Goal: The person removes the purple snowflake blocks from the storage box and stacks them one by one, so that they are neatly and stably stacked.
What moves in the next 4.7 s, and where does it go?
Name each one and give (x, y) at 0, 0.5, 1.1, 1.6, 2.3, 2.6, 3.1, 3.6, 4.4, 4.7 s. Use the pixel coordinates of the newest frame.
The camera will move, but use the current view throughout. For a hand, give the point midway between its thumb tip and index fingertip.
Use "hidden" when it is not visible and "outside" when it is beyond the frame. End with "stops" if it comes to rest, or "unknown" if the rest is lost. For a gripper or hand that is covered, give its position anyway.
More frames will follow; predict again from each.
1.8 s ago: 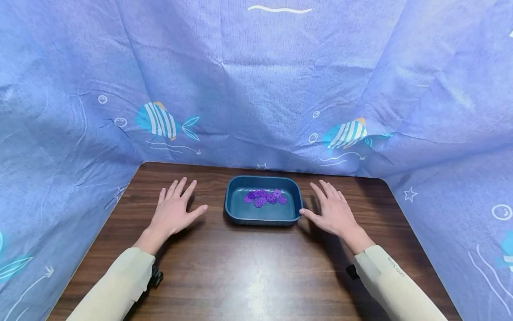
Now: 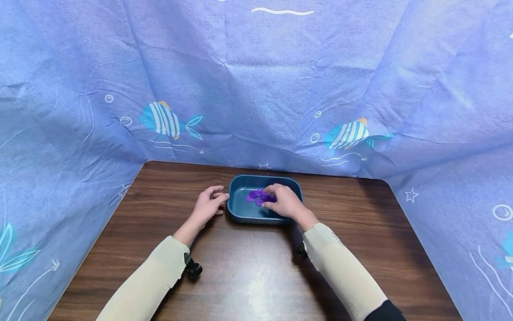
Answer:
purple snowflake block: hidden hidden (263, 201) (262, 201) (262, 200) (269, 197) (287, 189) (307, 190) (322, 203) (322, 204)
right hand: (263, 199) (259, 203) (258, 206) (258, 206) (259, 203) (266, 198) (286, 190) (308, 192) (323, 205) (323, 206)

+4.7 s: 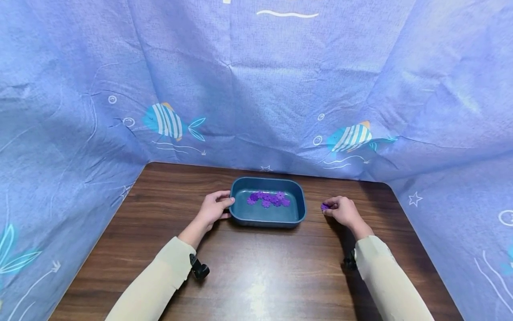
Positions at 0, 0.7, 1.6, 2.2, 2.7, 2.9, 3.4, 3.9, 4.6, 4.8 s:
right hand: (326, 209) (326, 208) (308, 193) (285, 194) (279, 200) (280, 201) (285, 202) (284, 205) (279, 198) (281, 195)

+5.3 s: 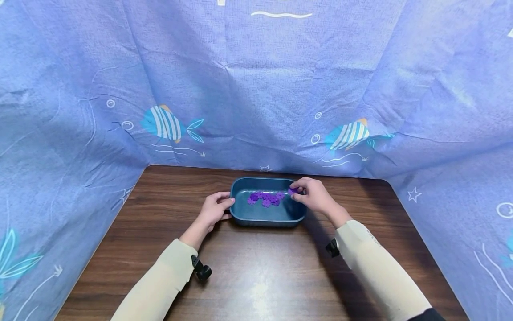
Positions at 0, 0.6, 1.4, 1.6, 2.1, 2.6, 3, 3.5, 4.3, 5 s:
purple snowflake block: (293, 191) (308, 193) (323, 202) (324, 204) stops
right hand: (292, 193) (310, 193) (327, 202) (328, 205) (327, 207) (327, 207) (327, 206) (325, 206) (299, 187) (274, 198)

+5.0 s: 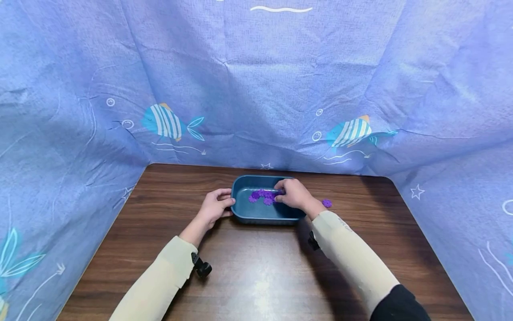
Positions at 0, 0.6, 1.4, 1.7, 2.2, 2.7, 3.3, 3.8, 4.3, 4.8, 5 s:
purple snowflake block: hidden (276, 196) (275, 196) (276, 195) (276, 194) (282, 189) (297, 186) (310, 189) (321, 195) (326, 202) (327, 202)
right hand: (275, 195) (273, 200) (273, 197) (273, 196) (275, 196) (281, 190) (296, 188) (311, 190) (324, 198) (330, 204) (330, 204)

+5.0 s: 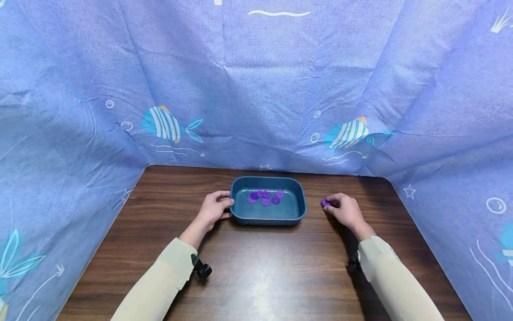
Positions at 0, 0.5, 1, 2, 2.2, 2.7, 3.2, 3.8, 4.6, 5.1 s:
right hand: (328, 205) (328, 203) (327, 205) (326, 205) (326, 205) (318, 196) (297, 187) (283, 189) (278, 196) (276, 200)

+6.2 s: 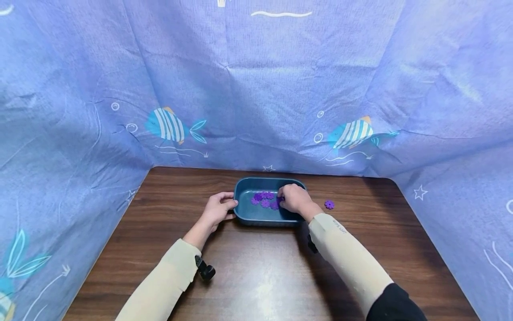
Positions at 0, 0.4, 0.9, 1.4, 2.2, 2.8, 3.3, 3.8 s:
purple snowflake block: (281, 199) (281, 196) (282, 193) (290, 190) (313, 190) (327, 199) (329, 203) (329, 204)
right hand: (280, 201) (278, 198) (281, 195) (289, 190) (313, 192) (329, 200) (332, 205) (331, 205)

